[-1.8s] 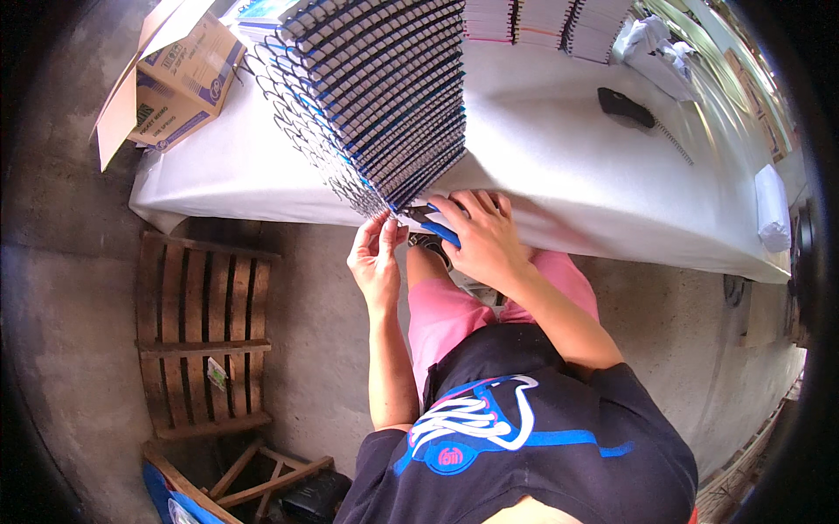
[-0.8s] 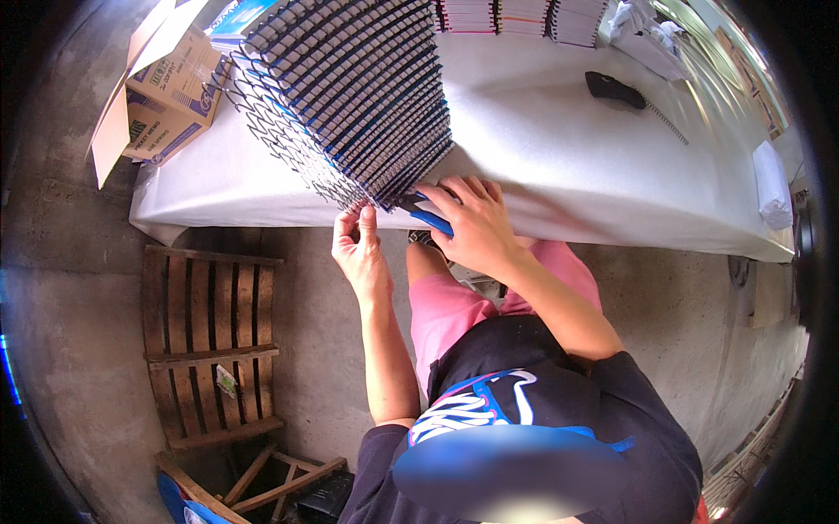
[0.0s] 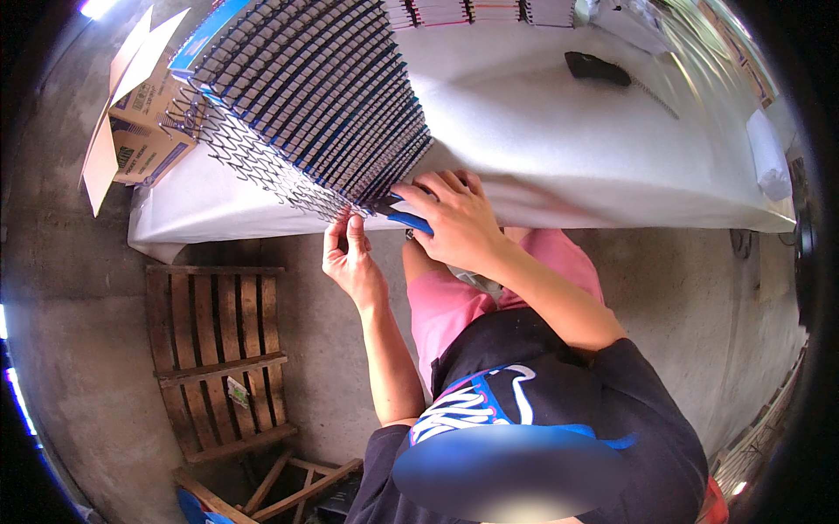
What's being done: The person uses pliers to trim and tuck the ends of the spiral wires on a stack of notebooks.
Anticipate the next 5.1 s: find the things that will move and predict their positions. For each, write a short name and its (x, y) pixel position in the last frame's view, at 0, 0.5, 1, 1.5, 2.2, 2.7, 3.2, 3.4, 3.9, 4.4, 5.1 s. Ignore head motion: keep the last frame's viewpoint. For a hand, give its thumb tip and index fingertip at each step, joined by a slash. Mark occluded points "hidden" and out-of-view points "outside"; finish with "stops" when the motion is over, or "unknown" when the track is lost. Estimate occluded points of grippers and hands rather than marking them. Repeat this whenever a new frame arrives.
bunch of black spiral wire offcuts: (343, 241) (349, 249) (350, 239) (332, 231) (333, 236) (337, 242) (339, 242) (359, 247) (324, 235) (324, 234) (337, 231)
left hand: (353, 217)/(351, 211) (350, 227)/(354, 218) (323, 232)/(337, 223) (342, 206)/(340, 205) (340, 212)/(341, 205) (346, 216)/(343, 207) (345, 221)/(344, 211) (337, 236)/(346, 221) (327, 211)/(326, 201) (331, 213)/(327, 202) (324, 224)/(324, 210)
right hand: (419, 226)/(401, 191) (413, 227)/(397, 201) (415, 225)/(398, 189) (413, 223)/(393, 187) (417, 224)/(393, 192) (410, 222)/(390, 186) (416, 222)/(386, 194) (414, 221)/(394, 188) (405, 221)/(385, 188) (416, 219)/(388, 180) (412, 223)/(387, 190)

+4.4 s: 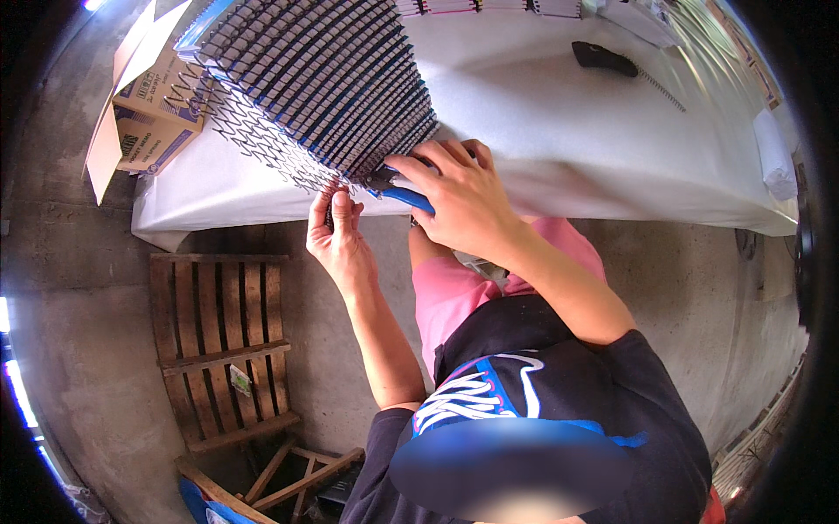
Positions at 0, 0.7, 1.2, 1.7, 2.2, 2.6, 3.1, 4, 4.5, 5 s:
blue-handled cutting pliers: (396, 190) (393, 187) (380, 184) (394, 182) (384, 183) (385, 179) (389, 177) (377, 181) (373, 176) (380, 166)
bunch of black spiral wire offcuts: (329, 216) (342, 213) (317, 213) (320, 218) (321, 222) (324, 221) (338, 220) (308, 215) (312, 216) (321, 219)
left hand: (336, 195)/(332, 184) (328, 205)/(330, 193) (315, 194)/(319, 184) (323, 191)/(324, 181) (325, 197)/(323, 184) (327, 197)/(326, 185) (309, 210)/(322, 193) (309, 187)/(307, 172) (311, 190)/(308, 173) (295, 199)/(304, 171)
right hand: (422, 202)/(394, 162) (418, 207)/(393, 172) (410, 196)/(381, 158) (420, 193)/(393, 158) (414, 196)/(381, 156) (408, 195)/(381, 156) (417, 191)/(386, 151) (413, 199)/(382, 160) (402, 190)/(367, 150) (410, 183)/(378, 137)

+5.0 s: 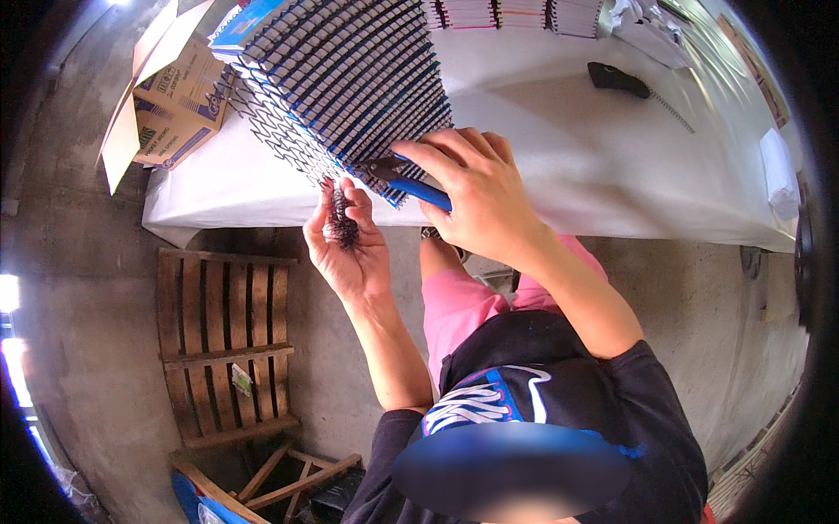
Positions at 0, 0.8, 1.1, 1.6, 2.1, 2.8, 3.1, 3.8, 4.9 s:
blue-handled cutting pliers: (404, 178) (404, 180) (395, 179) (389, 178) (388, 169) (409, 169) (624, 153) (662, 155) (419, 165)
bunch of black spiral wire offcuts: (342, 225) (320, 216) (320, 217) (322, 216) (310, 217) (327, 231) (535, 208) hidden hidden
left hand: (318, 204)/(328, 178) (328, 182)/(324, 169) (330, 186)/(325, 170) (325, 187)/(323, 171) (318, 184)/(310, 163) (309, 218)/(312, 194) (531, 181)/(542, 175) outside (315, 153)/(312, 143)
right hand: (431, 196)/(404, 150) (432, 199)/(404, 152) (422, 197)/(395, 149) (414, 195)/(397, 161) (415, 189)/(388, 139) (434, 187)/(409, 136) (617, 170)/(630, 133) (659, 169)/(674, 147) (445, 188)/(416, 129)

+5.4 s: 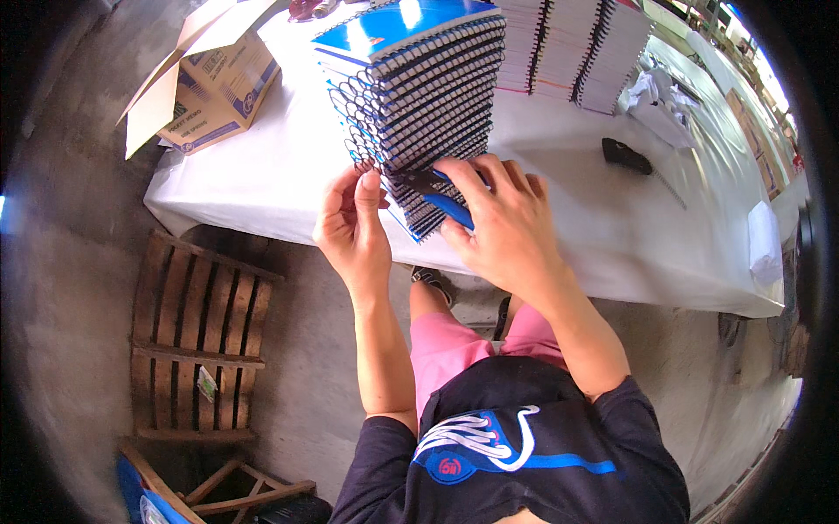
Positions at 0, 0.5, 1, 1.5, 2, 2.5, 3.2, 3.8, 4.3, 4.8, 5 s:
blue-handled cutting pliers: (437, 191) (435, 192) (439, 186) (430, 186) (440, 176) (426, 177) (431, 167) (435, 175) (432, 161) (428, 160) (438, 155)
left hand: (365, 173)/(366, 164) (363, 175)/(362, 163) (366, 188)/(366, 169) (365, 193)/(369, 175) (319, 192)/(334, 185) (353, 159)/(365, 169) (361, 159)/(363, 161) (317, 188)/(336, 177) (347, 150)/(358, 144) (331, 163)/(351, 160) (308, 170)/(336, 156)
right hand: (451, 221)/(448, 170) (455, 215)/(452, 180) (455, 209)/(454, 162) (456, 207)/(447, 164) (459, 195)/(454, 147) (454, 200)/(446, 151) (453, 187)/(454, 143) (460, 192)/(449, 147) (447, 184)/(453, 143) (454, 182)/(446, 137) (457, 173)/(454, 124)

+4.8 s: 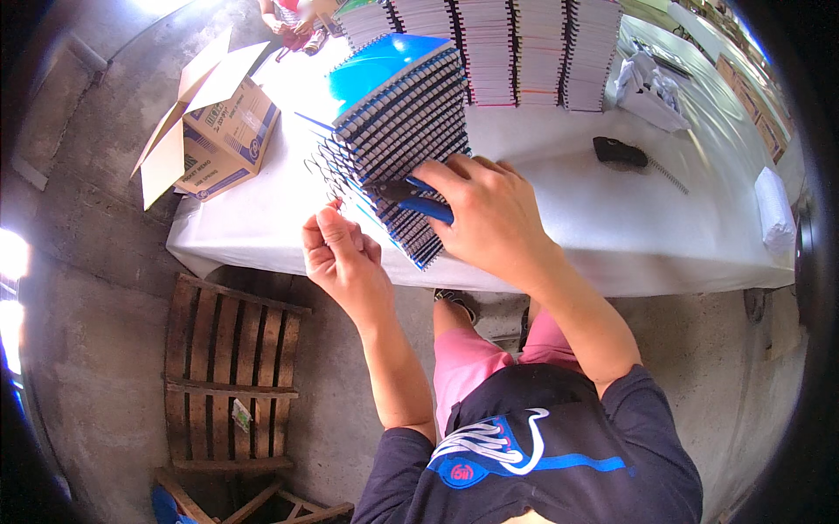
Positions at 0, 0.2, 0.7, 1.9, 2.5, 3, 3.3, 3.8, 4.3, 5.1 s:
blue-handled cutting pliers: (412, 196) (418, 192) (405, 191) (417, 181) (526, 186) (536, 211) (566, 236) (616, 266) (593, 271) (503, 213)
bunch of black spiral wire offcuts: (339, 238) (343, 239) (325, 232) (329, 234) (401, 237) (440, 252) (460, 256) (480, 242) (483, 253) (342, 209)
left hand: (324, 213)/(342, 207) (308, 218)/(331, 203) (327, 195)/(332, 184) (331, 201)/(335, 182) (367, 223)/(379, 209) (407, 236)/(420, 230) (430, 234)/(443, 229) (460, 222)/(473, 216) (459, 230)/(476, 220) (357, 166)/(335, 160)
right hand: (440, 213)/(425, 173) (439, 206)/(427, 161) (428, 203)/(427, 172) (441, 195)/(428, 160) (510, 203)/(500, 170) (525, 224)/(508, 193) (558, 247)/(546, 220) (606, 278)/(609, 253) (586, 283)/(583, 260) (515, 231)/(502, 187)

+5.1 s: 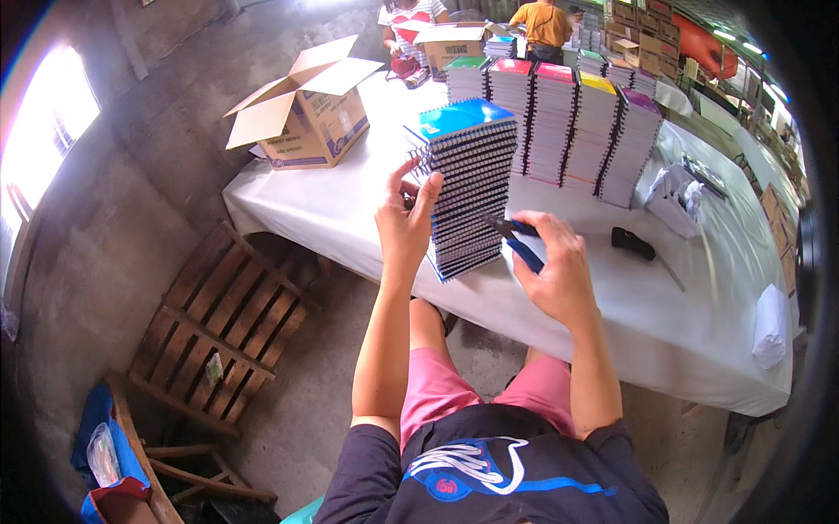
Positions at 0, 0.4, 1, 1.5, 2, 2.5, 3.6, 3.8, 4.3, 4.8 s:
blue-handled cutting pliers: (516, 238) (476, 190) (465, 192) (474, 197) (467, 187) (480, 181) (486, 184) (479, 182) (465, 176) (494, 180)
bunch of black spiral wire offcuts: (409, 202) (409, 198) (406, 197) (404, 204) (406, 199) (394, 198) (393, 182) stops
left hand: (431, 175)/(416, 169) (421, 167)/(427, 177) (421, 173)/(424, 177) (419, 180)/(415, 171) (420, 177)/(424, 174) (386, 181)/(397, 180) (416, 157)/(417, 146) (413, 159)/(418, 149) (416, 161)/(421, 155) (383, 187)/(395, 174)
right hand: (521, 256)/(520, 219) (490, 209)/(487, 172) (480, 212)/(478, 179) (486, 215)/(485, 180) (484, 207)/(482, 173) (486, 201)/(488, 159) (499, 202)/(492, 159) (494, 203)/(487, 161) (480, 196)/(480, 163) (498, 198)/(501, 167)

